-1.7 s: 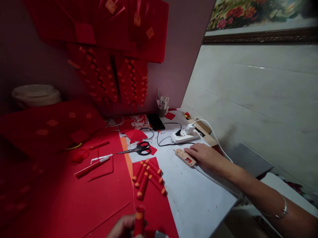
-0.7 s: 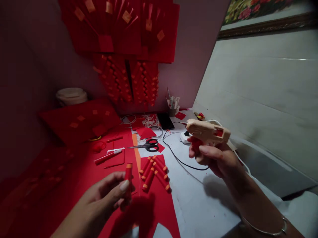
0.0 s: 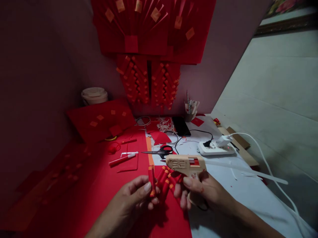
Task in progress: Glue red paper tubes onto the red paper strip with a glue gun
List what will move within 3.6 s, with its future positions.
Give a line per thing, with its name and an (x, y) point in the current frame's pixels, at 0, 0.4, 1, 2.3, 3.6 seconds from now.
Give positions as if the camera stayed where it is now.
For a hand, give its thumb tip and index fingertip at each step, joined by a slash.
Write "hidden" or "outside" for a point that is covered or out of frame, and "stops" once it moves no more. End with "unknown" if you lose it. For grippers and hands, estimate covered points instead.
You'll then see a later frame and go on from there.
beige hot glue gun: (186, 166) (181, 170) (180, 172) (180, 173) (179, 179)
left hand: (156, 184)/(154, 183) (158, 185)/(159, 187) stops
right hand: (181, 179)/(176, 193) (174, 189)/(168, 186) (173, 188)/(164, 176) (172, 189)/(161, 180) (173, 199)/(161, 179)

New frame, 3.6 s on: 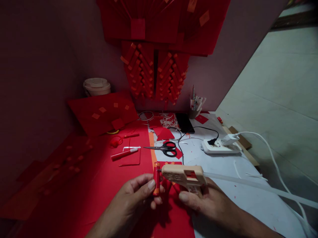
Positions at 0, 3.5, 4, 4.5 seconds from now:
beige hot glue gun: (184, 177) (218, 174) stops
red paper tube with orange ends: (157, 178) (170, 196) (169, 197) (168, 194)
right hand: (179, 196)/(166, 175) (182, 207)/(172, 188) (182, 208)/(171, 187) (180, 210)/(170, 189)

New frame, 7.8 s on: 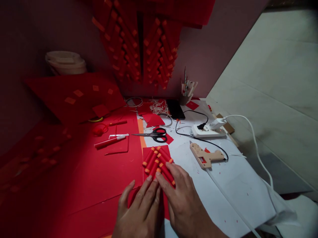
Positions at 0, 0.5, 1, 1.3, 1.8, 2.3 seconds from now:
left hand: (160, 205)/(165, 191) (160, 204)/(165, 189) (128, 208)/(132, 191) (152, 207)/(160, 190) (156, 206)/(162, 189) (157, 207)/(161, 188)
right hand: (172, 195)/(157, 174) (174, 191)/(159, 173) (176, 195)/(158, 175) (174, 193)/(157, 176) (173, 193)/(157, 175) (177, 191)/(161, 173)

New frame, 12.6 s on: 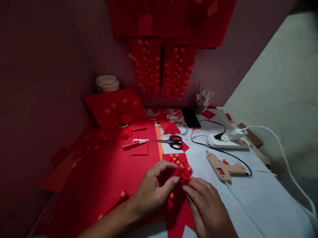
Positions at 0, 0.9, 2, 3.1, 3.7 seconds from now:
red paper tube with orange ends: (178, 173) hidden (210, 212) (165, 153) (156, 147)
right hand: (196, 198)/(183, 187) (195, 205)/(180, 198) (251, 187)/(240, 176) (185, 196)/(174, 182) (188, 193)/(176, 182)

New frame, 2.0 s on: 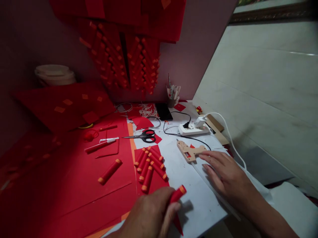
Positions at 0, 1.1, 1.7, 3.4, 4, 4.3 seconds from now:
red paper tube with orange ends: (176, 195) (136, 150) (125, 146) (146, 167) (142, 177) (143, 177)
left hand: (174, 197)/(172, 207) (140, 157)/(137, 155) (131, 160)/(121, 156) (142, 162)/(145, 166) (139, 164)/(143, 172) (139, 165)/(143, 172)
right hand: (207, 164)/(199, 158) (155, 187)/(144, 177) (157, 184)/(145, 176) (161, 179)/(152, 164) stops

